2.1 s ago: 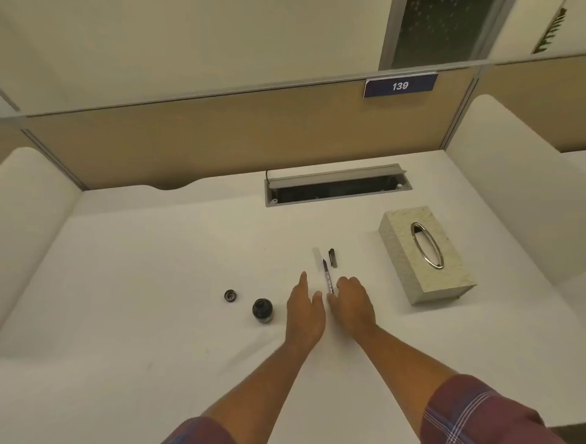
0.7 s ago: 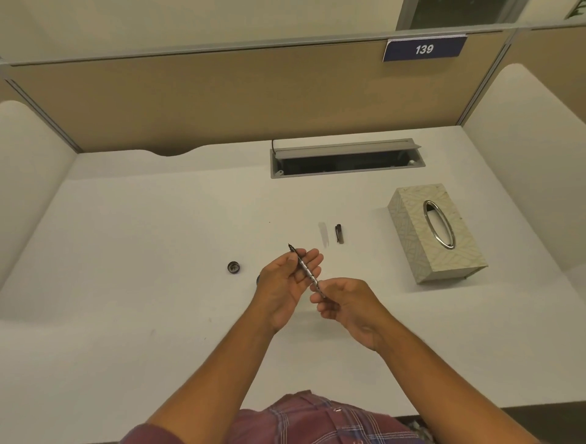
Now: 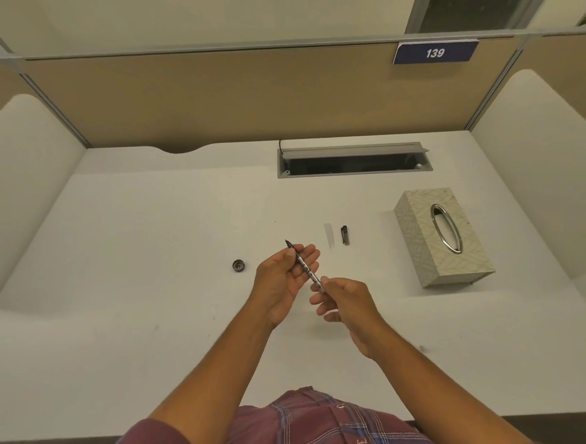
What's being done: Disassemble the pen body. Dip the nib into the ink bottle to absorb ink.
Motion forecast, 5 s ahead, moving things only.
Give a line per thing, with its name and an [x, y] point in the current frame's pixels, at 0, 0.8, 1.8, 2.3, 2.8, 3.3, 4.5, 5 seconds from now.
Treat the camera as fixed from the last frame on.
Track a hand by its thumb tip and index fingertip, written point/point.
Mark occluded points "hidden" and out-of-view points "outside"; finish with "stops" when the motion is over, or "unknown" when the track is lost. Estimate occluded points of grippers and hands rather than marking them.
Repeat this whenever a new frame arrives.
black pen nib section with red-tipped converter: [296, 253] [287, 260] [284, 268] stops
silver patterned pen barrel: [313, 276] [304, 278] [303, 289] [306, 293] [307, 297] [303, 293] [341, 258] [342, 260]
left hand: [291, 253]/[305, 251] [283, 260]/[297, 256] [279, 268]/[294, 263] [279, 270]/[294, 266] [279, 271]/[294, 267] [277, 271]/[291, 266] [272, 265]/[283, 260] [274, 264]/[286, 259]
right hand: [323, 278]/[313, 288] [316, 283]/[311, 289] [315, 292]/[307, 300] [318, 291]/[307, 300] [316, 295]/[302, 307] [313, 298]/[305, 304] [343, 263]/[346, 268] [339, 267]/[347, 271]

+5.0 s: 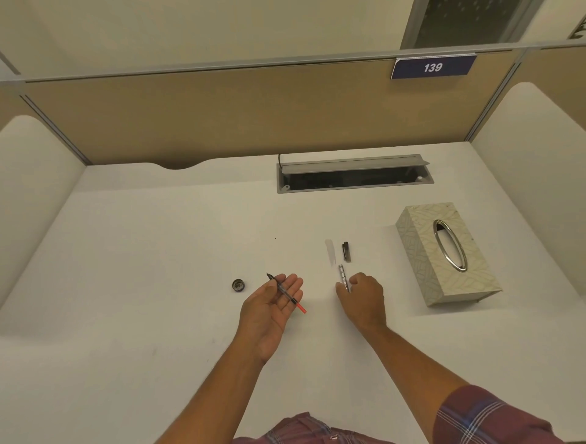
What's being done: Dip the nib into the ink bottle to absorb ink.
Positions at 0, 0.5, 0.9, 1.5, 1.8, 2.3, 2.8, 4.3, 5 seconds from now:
black pen nib section with red-tipped converter: [285, 292] [286, 294] [285, 297] [280, 294] [275, 297] [267, 298] [271, 292] [272, 289] [269, 295]
left hand: [274, 285]/[287, 280] [275, 288]/[287, 283] [276, 290]/[289, 286] [267, 302]/[266, 290] [277, 302]/[278, 292] [273, 298]/[276, 289] stops
right hand: [341, 286]/[350, 290] [342, 296]/[348, 289] [295, 319]/[296, 304] [300, 296]/[295, 295] [286, 294]/[283, 293] [273, 283]/[280, 293] [273, 281]/[275, 280] [265, 282]/[274, 282] [271, 286]/[281, 290]

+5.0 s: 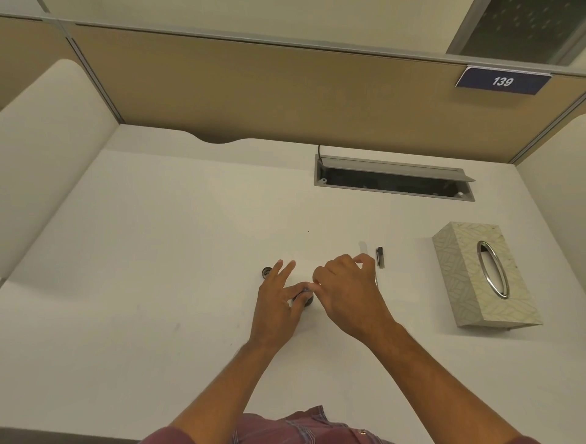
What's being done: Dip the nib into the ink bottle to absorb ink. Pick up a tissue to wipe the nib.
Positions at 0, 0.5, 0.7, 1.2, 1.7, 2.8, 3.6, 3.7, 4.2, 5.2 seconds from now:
black pen nib section with red-tipped converter: [306, 290] [303, 295] [308, 289] [309, 289] [308, 291] hidden [315, 291] [317, 292] [317, 299] [365, 283]
left hand: [305, 291]/[310, 284] [307, 292]/[312, 286] [306, 291]/[312, 285] [306, 291]/[312, 284] [306, 290]/[311, 283] [307, 290]/[310, 284] [292, 296]/[290, 281] [288, 294]/[289, 283] [288, 295]/[292, 288] [302, 275]/[310, 268]
right hand: [314, 282]/[322, 288] [313, 282]/[324, 288] [311, 284]/[319, 283] [313, 284]/[320, 285] [314, 285]/[319, 284] [314, 283]/[323, 288] [325, 287]/[325, 288] [327, 289]/[326, 289] [328, 297]/[331, 301] [381, 307]/[381, 307]

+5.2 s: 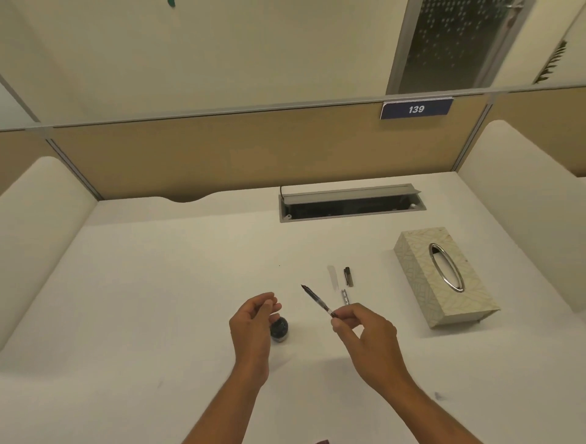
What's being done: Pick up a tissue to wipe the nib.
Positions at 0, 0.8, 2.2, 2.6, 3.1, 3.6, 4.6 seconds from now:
black pen nib section with red-tipped converter: [319, 300] [471, 270] [487, 272] [498, 258] [434, 258] [385, 292] [325, 288]
white tissue: hidden hidden [446, 276] [444, 231] [412, 249] [377, 258] [302, 271]
left hand: [270, 305]/[276, 297] [437, 265]/[438, 258] [439, 250]/[439, 245] [425, 209]/[429, 215] [373, 241]/[383, 238] [341, 262]/[357, 252] [277, 276]/[278, 271]
right hand: [337, 319]/[336, 319] [483, 294]/[485, 288] [499, 291]/[494, 290] [509, 283]/[505, 281] [452, 280]/[451, 281] [391, 300]/[391, 309] [341, 309]/[332, 307]

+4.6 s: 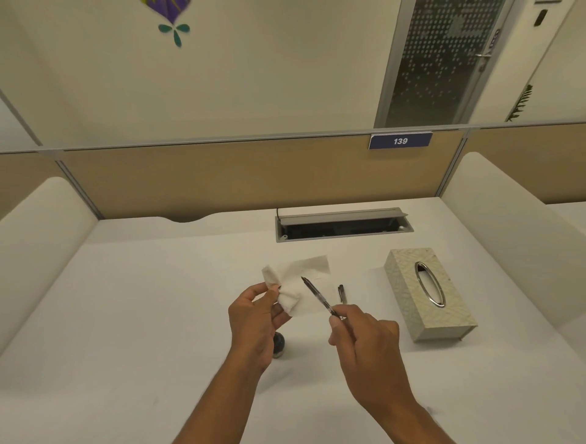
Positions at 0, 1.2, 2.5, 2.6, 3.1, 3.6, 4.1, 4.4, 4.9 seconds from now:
black pen nib section with red-tipped converter: [320, 297] [307, 308] [333, 290] [324, 299] [299, 307] [300, 317] [301, 314] [302, 313] [300, 323]
white tissue: [299, 284] [311, 293] [295, 297] [298, 297] [291, 300] [283, 304] [287, 294] [289, 296] [292, 304]
left hand: [275, 289]/[276, 284] [282, 293]/[287, 282] [276, 296]/[285, 291] [279, 300]/[287, 292] [273, 284]/[291, 287] [272, 293]/[277, 292] [276, 293]/[283, 286] [271, 290]/[286, 291] [284, 301]/[294, 297]
right hand: [335, 316]/[327, 315] [316, 332]/[316, 327] [341, 309]/[339, 317] [329, 314]/[328, 323] [307, 322]/[309, 330] [309, 330]/[312, 340] [308, 329]/[309, 338] [309, 330]/[312, 340] [308, 337]/[311, 345]

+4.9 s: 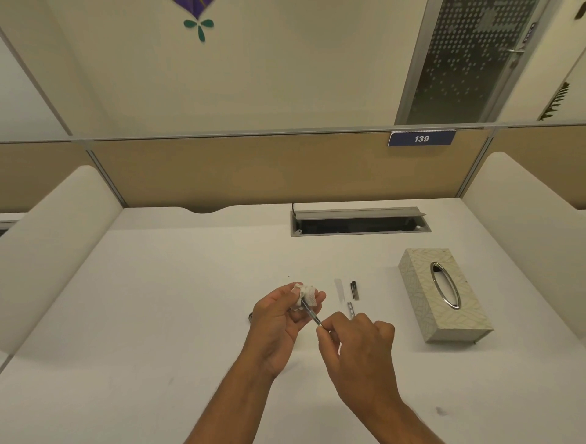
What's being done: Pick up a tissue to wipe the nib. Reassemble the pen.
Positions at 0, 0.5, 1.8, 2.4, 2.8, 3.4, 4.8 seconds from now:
black pen nib section with red-tipped converter: [312, 314] [319, 310] [307, 330] [304, 323] [302, 316] [301, 312] [312, 314]
silver patterned pen barrel: [352, 311] [352, 311] [352, 311] [352, 311] [342, 303] [337, 327] [336, 339]
white tissue: [305, 296] [303, 304] [302, 333] [299, 327] [297, 321] [295, 317] [314, 327]
left hand: [297, 292]/[307, 289] [294, 301]/[302, 293] [297, 321]/[314, 324] [295, 314]/[311, 317] [291, 308]/[307, 309] [291, 305]/[304, 305] [311, 317]/[323, 320]
right hand: [319, 328]/[322, 336] [328, 328]/[328, 335] [361, 333]/[357, 339] [350, 321]/[360, 322] [348, 318]/[348, 320] [343, 348]/[344, 348] [331, 344]/[340, 340]

